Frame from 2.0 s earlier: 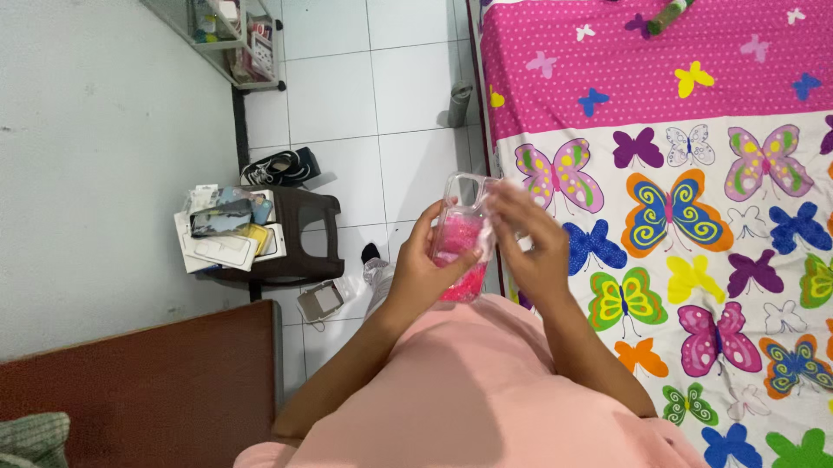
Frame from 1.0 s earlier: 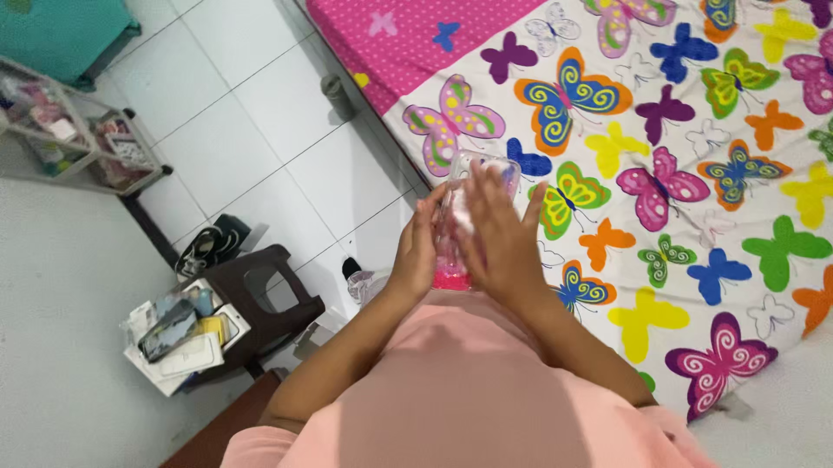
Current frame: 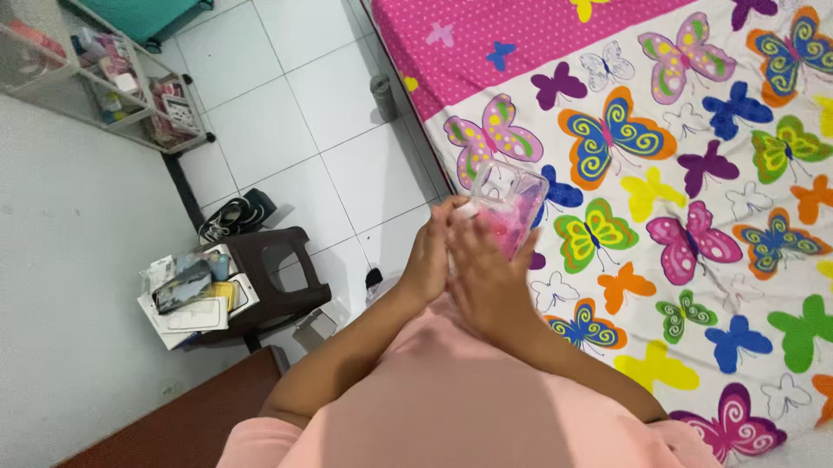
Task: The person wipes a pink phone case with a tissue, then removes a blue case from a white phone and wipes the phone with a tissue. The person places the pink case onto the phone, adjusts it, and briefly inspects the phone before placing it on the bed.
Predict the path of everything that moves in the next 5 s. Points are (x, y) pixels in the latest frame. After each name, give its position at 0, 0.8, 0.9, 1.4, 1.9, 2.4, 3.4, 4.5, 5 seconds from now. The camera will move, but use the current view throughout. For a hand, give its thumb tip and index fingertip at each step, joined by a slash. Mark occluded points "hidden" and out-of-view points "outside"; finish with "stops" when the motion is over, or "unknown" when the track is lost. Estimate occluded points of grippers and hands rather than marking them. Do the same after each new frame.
pink glitter clear phone case: (500, 216) (425, 289) (414, 273) (345, 265) (245, 269) (123, 287) (211, 273) (195, 252) (185, 245)
white tissue: (466, 211) (427, 200) (418, 182) (418, 233) (337, 289) (253, 267) (246, 265) (222, 234) (230, 205)
blue cartoon phone case: (216, 264) (216, 264) (216, 264) (216, 264) (216, 264) (216, 264) (216, 264) (216, 264) (190, 224)
left hand: (432, 209)/(469, 201) (400, 250)/(439, 238) (376, 245)/(417, 254) (318, 265)/(341, 260) (304, 288)/(252, 233) (195, 294)/(129, 253) (215, 279)/(238, 256) (226, 265)/(228, 272) (224, 250)/(203, 250)
right hand: (460, 267)/(463, 224) (427, 255)/(415, 214) (424, 245)/(412, 201) (424, 216)/(407, 202) (316, 298)/(317, 294) (242, 272)/(241, 245) (233, 268)/(251, 270) (219, 241)/(216, 235) (222, 205)/(233, 204)

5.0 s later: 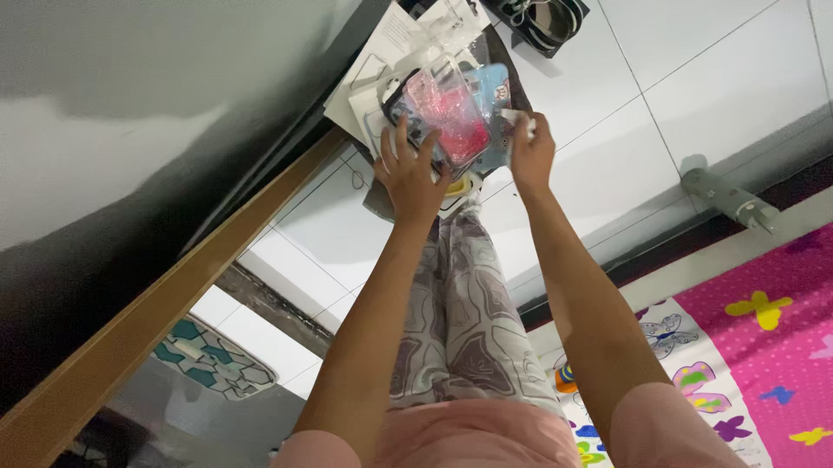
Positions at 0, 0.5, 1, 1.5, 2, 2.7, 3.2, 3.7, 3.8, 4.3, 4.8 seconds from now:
pink glitter clear phone case: (446, 114) (421, 133) stops
white tissue: (519, 121) (522, 164) (600, 197) (510, 322) (532, 434) outside hidden hidden hidden hidden hidden
blue cartoon phone case: (492, 114) (495, 110) (567, 127) (485, 215) (518, 330) outside outside outside outside outside outside
white iPhone: (512, 112) (539, 118) (565, 125) (493, 231) (527, 369) outside outside outside outside outside outside
left hand: (445, 168)/(436, 132) (446, 167)/(434, 131) (444, 174)/(434, 136) (491, 245)/(500, 190) (482, 427)/(519, 340) outside outside outside outside outside outside
right hand: (521, 115)/(518, 116) (509, 154)/(508, 157) (598, 176)/(599, 162) (509, 323)/(522, 304) (554, 430)/(561, 383) outside outside outside outside outside outside

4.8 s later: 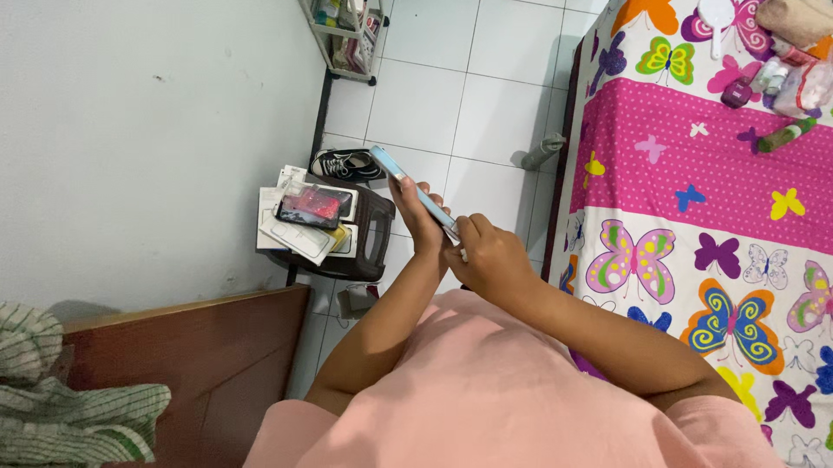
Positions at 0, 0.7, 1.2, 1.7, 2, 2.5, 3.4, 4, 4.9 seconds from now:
white tissue: hidden (531, 201) (491, 207) (509, 239) (468, 235) (524, 217) hidden hidden hidden
blue cartoon phone case: (414, 192) (469, 228) (468, 189) (480, 206) (455, 240) (450, 259) (437, 230) (435, 226) (466, 231)
white iPhone: (414, 195) (467, 229) (459, 217) (464, 225) (452, 243) (448, 257) (435, 234) (433, 230) (463, 232)
left hand: (404, 176)/(399, 168) (469, 232)/(474, 189) (495, 244)/(453, 200) (473, 256)/(446, 201) (448, 258)/(474, 227) (422, 214)/(500, 249) (407, 202)/(437, 214) (410, 198)/(437, 201) (438, 195)/(471, 174)
right hand: (455, 247)/(461, 228) (504, 201)/(503, 180) (477, 213)/(476, 190) (492, 243)/(487, 223) (455, 243)/(471, 232) (498, 225)/(482, 194) (469, 268)/(466, 243) (458, 279)/(464, 248) (444, 297)/(473, 223)

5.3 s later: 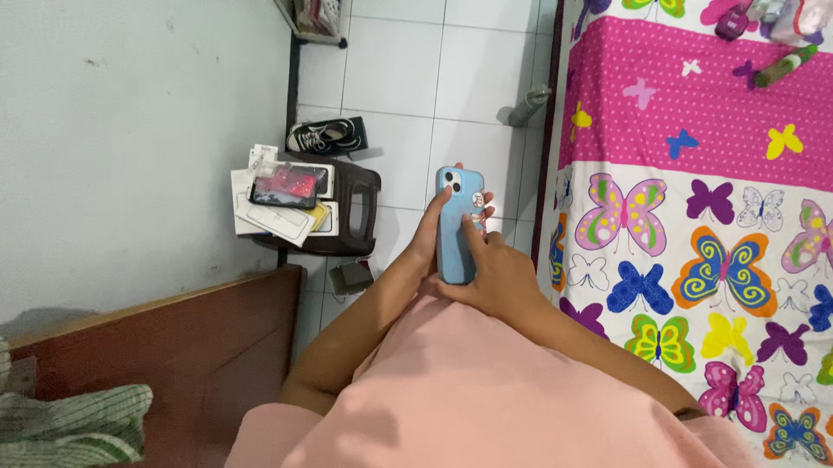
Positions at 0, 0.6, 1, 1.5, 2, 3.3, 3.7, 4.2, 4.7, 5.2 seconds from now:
white tissue: hidden hidden hidden (532, 267) (603, 191) (581, 47) (530, 65) (522, 53) (563, 39) (584, 92)
blue cartoon phone case: (458, 224) (464, 239) (473, 247) (551, 196) (611, 116) (693, 56) stops
white iPhone: (457, 224) (459, 240) (457, 255) (488, 210) (535, 114) (582, 63) (518, 110) (479, 169) (503, 167) (554, 168)
left hand: (446, 188)/(463, 173) (451, 242)/(466, 183) (464, 275)/(469, 188) (483, 218)/(516, 181) (530, 93)/(565, 95) (558, 36)/(605, 45) (493, 83)/(539, 92) (471, 138)/(503, 149) (489, 139)/(529, 162) (546, 174)/(574, 152)
right hand: (436, 290)/(470, 220) (446, 307)/(474, 230) (471, 317)/(485, 237) (572, 227)/(559, 212) (642, 154)/(625, 157) (607, 76)/(609, 43) (541, 92)/(546, 66) (519, 103)/(524, 89) (571, 85)/(572, 83) (625, 109)/(624, 100)

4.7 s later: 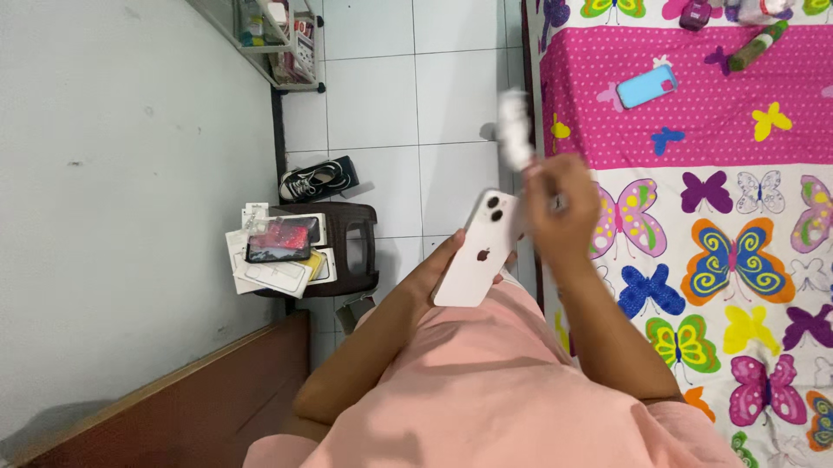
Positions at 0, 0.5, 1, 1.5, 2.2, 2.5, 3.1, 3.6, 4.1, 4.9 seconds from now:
white tissue: (515, 133) (545, 188) (653, 146) (635, 178) (639, 177) (618, 280) (593, 189) (599, 189) (590, 167) (626, 179)
white iPhone: (479, 250) (528, 257) (610, 239) (594, 246) (577, 196) (553, 168) (532, 174) (521, 166) (527, 154) (536, 171)
left hand: (459, 227)/(506, 236) (517, 275)/(548, 230) (589, 291)/(599, 199) (606, 278)/(605, 202) (532, 181)/(595, 165) (513, 141)/(569, 126) (527, 145)/(547, 149) (537, 155)/(514, 138) (542, 167)/(527, 136) (497, 140)/(546, 130)
right hand: (531, 175)/(532, 175) (589, 201)/(587, 193) (671, 191)/(671, 180) (683, 206)/(683, 190) (636, 201)/(634, 188) (630, 262)/(624, 254) (589, 223)/(599, 206) (582, 222)/(597, 208) (575, 214)/(588, 197) (601, 212)/(620, 195)

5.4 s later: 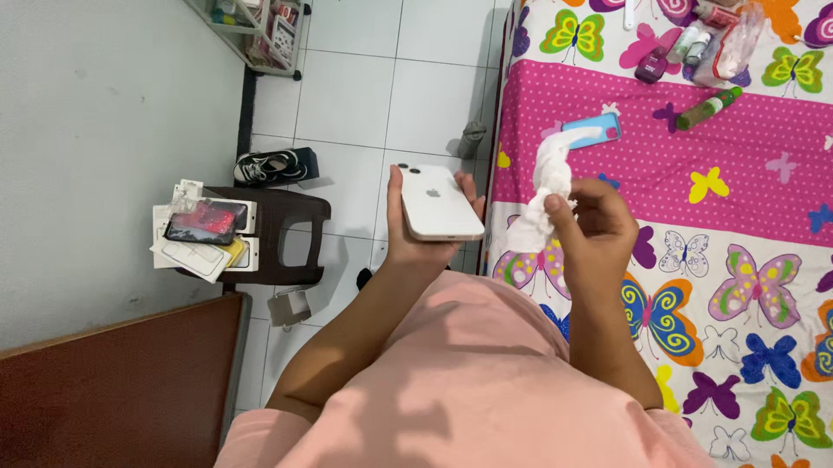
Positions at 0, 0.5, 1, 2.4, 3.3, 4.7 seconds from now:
white tissue: (548, 186) (488, 269) (480, 286) (481, 286) (504, 262) (544, 265)
white iPhone: (437, 202) (436, 204) (444, 213) (399, 198) (458, 241) (419, 237)
left hand: (387, 169)/(447, 174) (383, 176)/(448, 176) (392, 183)/(461, 179) (401, 232)/(343, 154) (501, 315)/(465, 175) (355, 235)/(461, 190)
right hand: (548, 201)/(564, 188) (495, 255)/(495, 215) (489, 264)/(490, 220) (487, 277)/(499, 222) (499, 276)/(486, 269) (553, 285)/(575, 259)

